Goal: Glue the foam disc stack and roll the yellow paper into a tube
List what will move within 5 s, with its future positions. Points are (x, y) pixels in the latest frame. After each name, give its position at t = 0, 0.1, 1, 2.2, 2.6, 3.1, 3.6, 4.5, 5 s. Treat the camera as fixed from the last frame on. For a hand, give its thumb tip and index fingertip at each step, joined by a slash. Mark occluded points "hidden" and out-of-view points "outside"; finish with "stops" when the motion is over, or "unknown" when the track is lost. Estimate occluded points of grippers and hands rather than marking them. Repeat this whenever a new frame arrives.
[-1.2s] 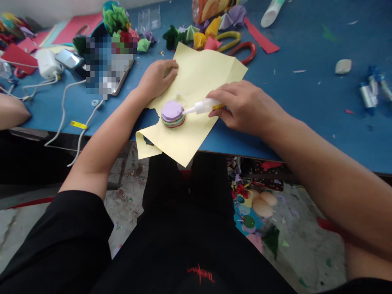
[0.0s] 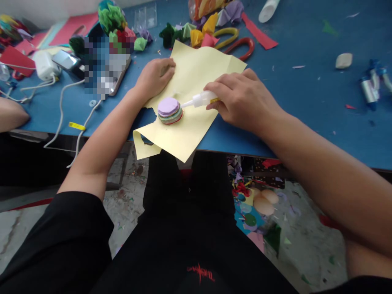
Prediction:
white glue bottle with yellow label: (206, 98) (207, 97) (206, 101) (204, 109) (203, 110) (203, 111) (203, 110) (208, 112) (205, 119)
right hand: (207, 101)/(201, 91) (206, 102)/(201, 90) (205, 107)/(201, 95) (203, 104)/(200, 102) (203, 107)/(199, 104) (203, 107)/(199, 104) (205, 108)/(197, 105) (203, 116)/(199, 106) (203, 122)/(196, 113)

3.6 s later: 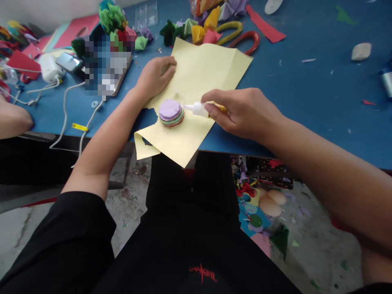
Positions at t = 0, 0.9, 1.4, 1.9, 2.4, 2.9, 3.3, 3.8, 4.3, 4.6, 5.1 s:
white glue bottle with yellow label: (205, 109) (210, 111) (207, 119) (208, 110) (209, 111) (195, 127) (177, 136) (165, 137) (195, 126) (203, 112) (205, 89)
right hand: (207, 107)/(199, 104) (205, 115)/(200, 105) (205, 122)/(198, 112) (205, 113)/(199, 104) (205, 114)/(197, 104) (193, 130)/(186, 121) (177, 137)/(169, 130) (163, 140)/(164, 138) (187, 128)/(188, 122) (196, 115)/(195, 109) (191, 98)/(197, 85)

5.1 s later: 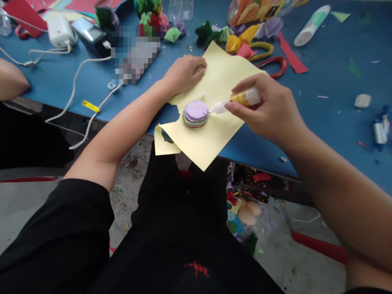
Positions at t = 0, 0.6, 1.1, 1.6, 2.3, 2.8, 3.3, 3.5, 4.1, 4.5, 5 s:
white glue bottle with yellow label: (239, 100) (241, 114) (237, 111) (240, 110) (232, 110) (237, 104) (233, 93) (224, 85) (207, 82) (237, 89) (255, 81)
right hand: (222, 105)/(231, 94) (231, 112)/(233, 109) (229, 110)/(228, 111) (230, 107)/(231, 107) (223, 108)/(230, 105) (231, 105)/(233, 102) (224, 97)/(223, 88) (215, 88)/(214, 82) (198, 85)/(193, 75) (225, 94)/(221, 82) (245, 86)/(258, 69)

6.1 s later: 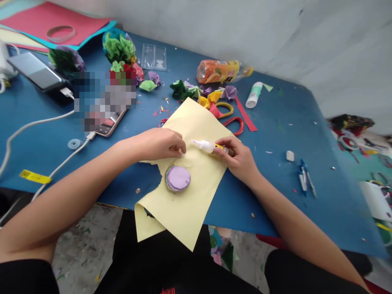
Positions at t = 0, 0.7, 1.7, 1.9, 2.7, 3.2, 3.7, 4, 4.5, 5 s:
white glue bottle with yellow label: (213, 149) (214, 150) (161, 49) (156, 56) stops
yellow paper sheet: (191, 163) (191, 163) (191, 163) (191, 163) (187, 157) (187, 158) (184, 153) (187, 160) (185, 181) (184, 178)
left hand: (178, 153)/(182, 156) (178, 128)/(177, 130) (154, 103)/(156, 106) (154, 102)/(158, 106) (141, 120)/(147, 120) (136, 159)/(139, 153) (107, 195)/(112, 185) (145, 261)/(152, 255) (178, 234)/(178, 219) (165, 242)/(170, 229)
right hand: (213, 148)/(216, 145) (213, 152)/(213, 145) (148, 33)/(155, 34) (147, 14)/(155, 20) (230, 145)/(224, 148) (230, 147)/(220, 146) (227, 150)/(219, 147) (221, 160)/(214, 155) (207, 192)/(194, 188) (185, 195)/(172, 184)

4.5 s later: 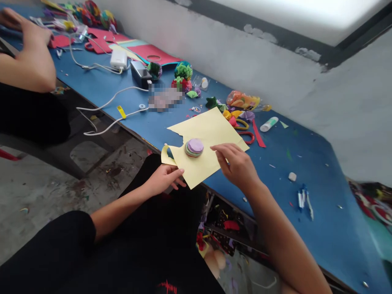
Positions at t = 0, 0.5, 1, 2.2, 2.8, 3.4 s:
stack of coloured foam discs: (194, 147) (192, 148) (193, 146) (203, 143) (208, 141) (206, 140)
yellow paper sheet: (205, 141) (206, 137) (206, 135) (212, 137) (208, 145) (206, 141)
left hand: (189, 171)/(188, 174) (184, 163)/(188, 160) (193, 151)/(195, 151) (200, 144)/(198, 147) (202, 143)/(200, 144) (205, 151)/(203, 145)
right hand: (217, 152)/(209, 148) (201, 151)/(193, 148) (198, 153)/(192, 148) (212, 145)/(203, 141) (216, 144)/(207, 139) (204, 155)/(209, 135)

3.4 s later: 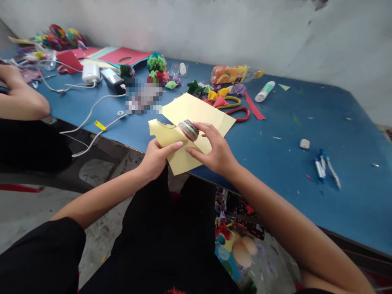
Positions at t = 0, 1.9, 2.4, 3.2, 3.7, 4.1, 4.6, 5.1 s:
stack of coloured foam discs: (189, 130) hidden hidden (182, 127) (179, 131) (181, 132) (186, 132) (184, 133)
yellow paper sheet: (187, 131) (219, 114) (219, 112) (195, 136) (178, 139) (187, 145) (189, 151) (190, 154)
left hand: (184, 142)/(183, 137) (199, 138)/(212, 128) (202, 121)/(203, 101) (175, 108)/(185, 96) (177, 117)/(177, 97) (178, 119)/(186, 104) (177, 118)/(190, 104) (177, 114)/(187, 102)

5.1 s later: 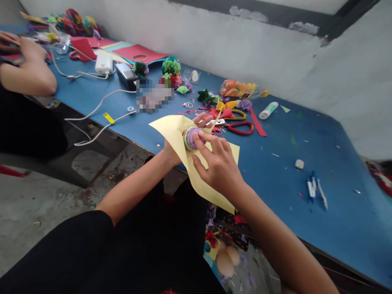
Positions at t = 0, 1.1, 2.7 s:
yellow paper sheet: (196, 159) (193, 158) (211, 165)
right hand: (196, 155)/(193, 134) (196, 153)/(188, 134) (227, 137)/(227, 137)

